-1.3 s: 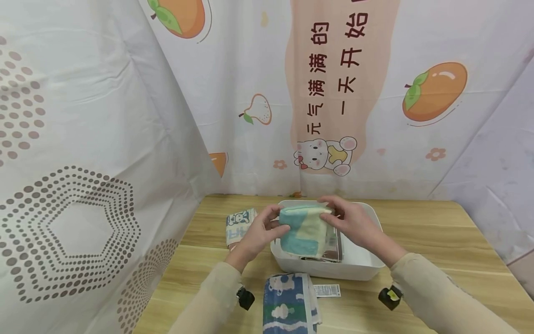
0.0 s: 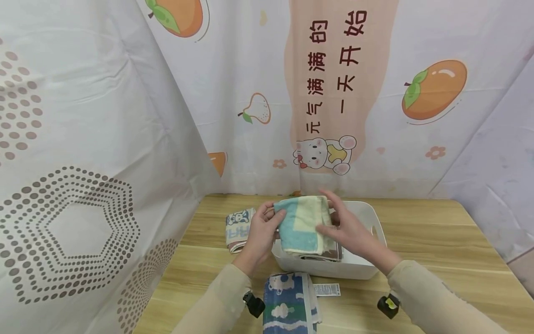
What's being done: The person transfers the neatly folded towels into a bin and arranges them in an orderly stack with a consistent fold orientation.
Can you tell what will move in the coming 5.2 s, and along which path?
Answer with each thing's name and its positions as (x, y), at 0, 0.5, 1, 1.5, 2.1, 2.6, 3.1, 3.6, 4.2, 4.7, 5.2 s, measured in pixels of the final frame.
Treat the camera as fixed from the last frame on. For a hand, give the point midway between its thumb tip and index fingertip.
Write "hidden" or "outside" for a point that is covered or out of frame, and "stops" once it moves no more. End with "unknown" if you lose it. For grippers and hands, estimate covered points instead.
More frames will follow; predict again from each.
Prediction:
teal and pale yellow folded towel: (302, 224) (300, 221) (304, 221) (308, 221) (313, 221) (316, 221) (320, 223) (321, 226) (321, 230) (321, 232) (321, 236)
left hand: (282, 208) (281, 208) (283, 206) (296, 215) (303, 216) (307, 215) (311, 217) (312, 220) (312, 225) (312, 229) (311, 232)
right hand: (316, 210) (311, 222) (315, 218) (318, 216) (324, 215) (326, 215) (328, 219) (328, 222) (329, 227) (329, 230) (329, 232)

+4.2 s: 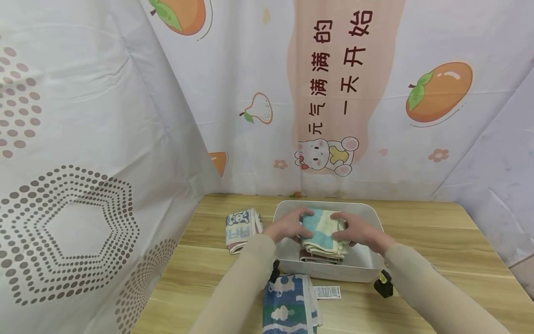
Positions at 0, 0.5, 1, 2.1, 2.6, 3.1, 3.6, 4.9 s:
left hand: (314, 227) (313, 231) (312, 233) (312, 235) (312, 235) (309, 235) (306, 232) (265, 213)
right hand: (331, 229) (331, 232) (330, 234) (332, 237) (334, 237) (336, 237) (343, 235) (363, 225)

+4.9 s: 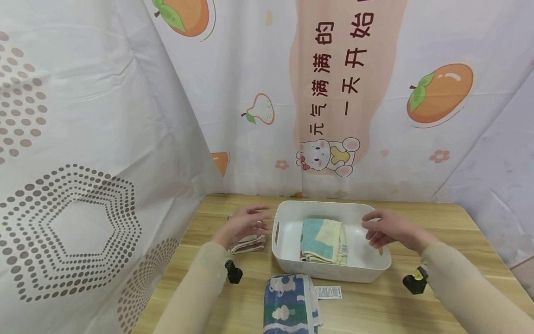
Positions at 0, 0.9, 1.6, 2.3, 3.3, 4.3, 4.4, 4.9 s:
cream folded towel with blue cartoon print and pink edges: (247, 241) (247, 241) (247, 241) (247, 241) (248, 229) (248, 235) stops
left hand: (266, 213) (235, 217) (224, 222) (222, 227) (228, 237) (230, 248) stops
right hand: (364, 226) (378, 224) (381, 231) stops

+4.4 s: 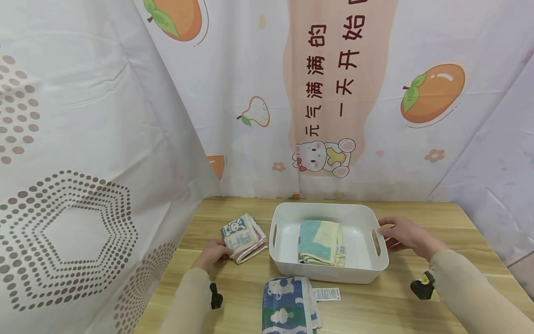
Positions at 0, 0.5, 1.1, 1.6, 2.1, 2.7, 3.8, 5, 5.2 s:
cream folded towel with blue cartoon print and pink edges: (244, 238) (243, 238) (243, 238) (244, 237) (246, 235) (247, 233) (243, 213) (265, 202) (269, 203)
left hand: (228, 252) (228, 250) (223, 245) (226, 240) (230, 238) (231, 232) (226, 213) (246, 203) (251, 204)

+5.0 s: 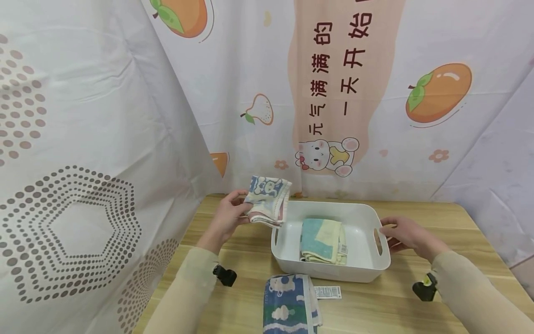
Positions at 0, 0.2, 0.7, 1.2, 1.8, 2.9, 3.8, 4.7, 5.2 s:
cream folded towel with blue cartoon print and pink edges: (268, 200) (272, 201) (281, 202) (288, 205) (293, 210) (301, 217) (308, 220) (315, 221) (318, 223)
left hand: (249, 201) (254, 202) (264, 203) (270, 205) (275, 208) (284, 212) (291, 215) (298, 220) (304, 222)
right hand: (380, 230) (380, 230) (380, 230) (381, 224) (377, 217) (337, 209) (325, 210) (331, 215) (333, 213)

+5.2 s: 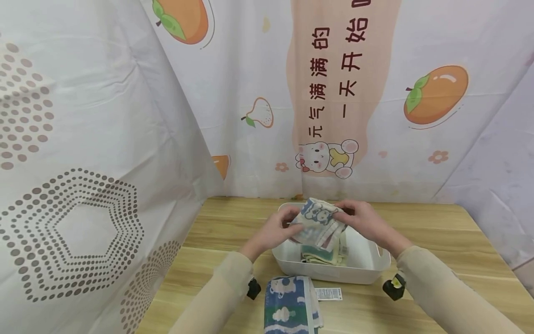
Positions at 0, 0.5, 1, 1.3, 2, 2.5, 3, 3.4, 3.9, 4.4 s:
cream folded towel with blue cartoon print and pink edges: (318, 224) (320, 227) (320, 230) (319, 228) (313, 215) (310, 212) (315, 215) (319, 218) (321, 224) (323, 230)
left hand: (304, 223) (308, 215) (313, 223) (309, 219) (299, 205) (295, 202) (301, 204) (305, 208) (310, 214) (312, 223)
right hand: (332, 214) (332, 214) (331, 214) (332, 210) (336, 199) (330, 206) (329, 211) (330, 210) (331, 214) (333, 221)

